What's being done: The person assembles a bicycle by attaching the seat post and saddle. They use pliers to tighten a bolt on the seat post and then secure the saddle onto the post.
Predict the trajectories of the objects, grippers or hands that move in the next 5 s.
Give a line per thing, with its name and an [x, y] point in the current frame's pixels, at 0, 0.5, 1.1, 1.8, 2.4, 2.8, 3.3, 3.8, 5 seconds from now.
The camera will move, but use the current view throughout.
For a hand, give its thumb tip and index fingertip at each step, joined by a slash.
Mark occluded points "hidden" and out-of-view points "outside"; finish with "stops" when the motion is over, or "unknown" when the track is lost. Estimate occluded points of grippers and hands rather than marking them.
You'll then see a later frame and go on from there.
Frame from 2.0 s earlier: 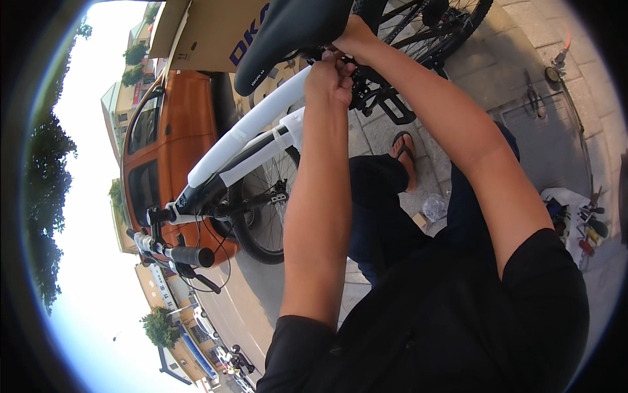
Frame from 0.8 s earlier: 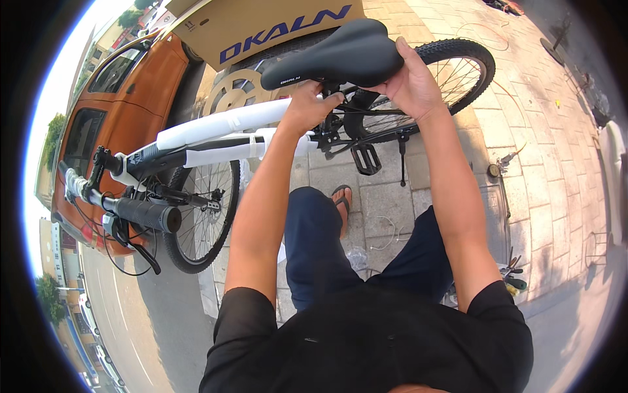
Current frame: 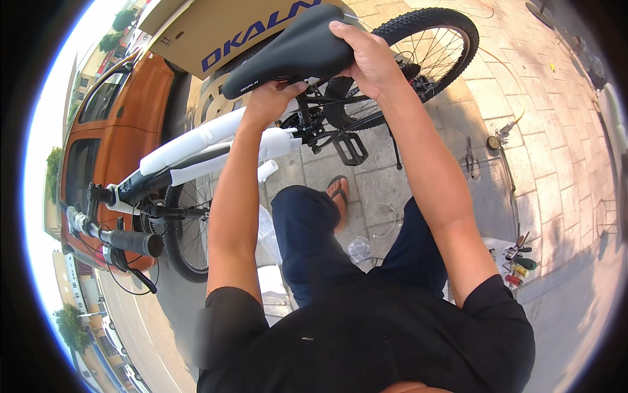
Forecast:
black bicycle saddle with seat post: [296, 53] [302, 51] [306, 53] [307, 56] [313, 58] [308, 57] [295, 53] [296, 53] [298, 48]
left hand: [304, 86]/[297, 79] [306, 86]/[303, 78] [303, 91]/[301, 85] [285, 92]/[288, 85] [291, 76]/[294, 64] [314, 59]/[324, 44] [320, 48]/[331, 31] [298, 80]/[296, 65] [235, 83]/[234, 84]
right hand: [337, 24]/[324, 35] [337, 56]/[331, 65] [324, 73]/[322, 77] [295, 103]/[305, 76] [298, 102]/[306, 83] [300, 104]/[304, 81] [290, 109]/[281, 69] [294, 80]/[280, 45] outside/[341, 2]

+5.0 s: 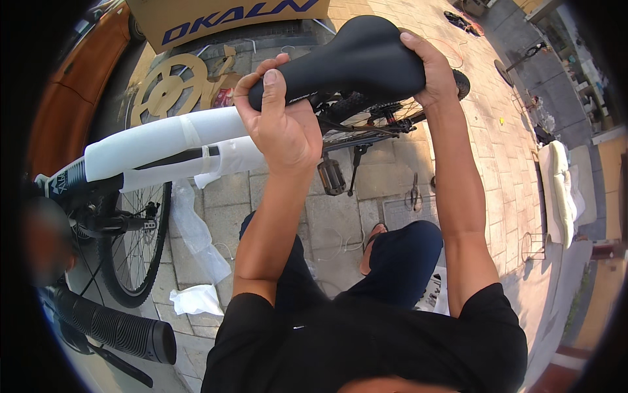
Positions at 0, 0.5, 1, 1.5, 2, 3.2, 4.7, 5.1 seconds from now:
black bicycle saddle with seat post: [348, 65] [347, 59] [349, 65] [368, 64] [358, 64] [355, 65] [353, 67] [331, 65]
left hand: [265, 73]/[252, 73] [254, 58]/[253, 51] [228, 54]/[271, 33] [231, 60]/[257, 45] [290, 96]/[294, 72] [292, 74]/[291, 64] [303, 90]/[309, 82] [298, 88]/[303, 80]
right hand: [408, 37]/[396, 35] [408, 37]/[402, 33] [420, 49]/[405, 52] [427, 49]/[408, 52] [428, 52]/[404, 54] [424, 53]/[402, 55] [397, 97]/[390, 109] [323, 117]/[318, 125]

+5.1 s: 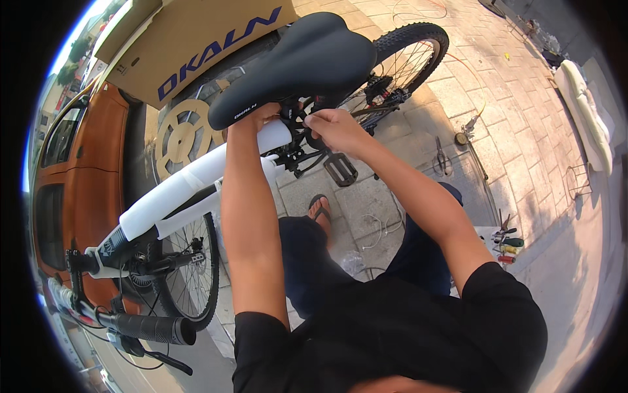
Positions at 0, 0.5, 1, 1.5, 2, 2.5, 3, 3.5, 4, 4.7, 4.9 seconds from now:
black bicycle saddle with seat post: [300, 69] [266, 77] [250, 79] [251, 75] [240, 71] [244, 72] [249, 79] [245, 90] [263, 90] [297, 47] [294, 41]
left hand: [280, 101]/[282, 92] [268, 97]/[271, 95] [250, 104]/[253, 108] [255, 115]/[258, 118] [242, 100]/[248, 97] [259, 83]/[265, 81] [261, 109]/[259, 106] [235, 115]/[237, 105] [255, 106]/[255, 94] [260, 49]/[271, 39] [272, 40]/[275, 34]
right hand: [307, 119]/[307, 128] [293, 117]/[287, 130] [290, 119]/[287, 129] [289, 117]/[285, 128] [284, 121]/[280, 129] [285, 121]/[281, 131] [288, 121]/[287, 134] [288, 123]/[295, 132] [293, 131]/[302, 125] [326, 44]/[316, 63] [337, 24]/[318, 39]

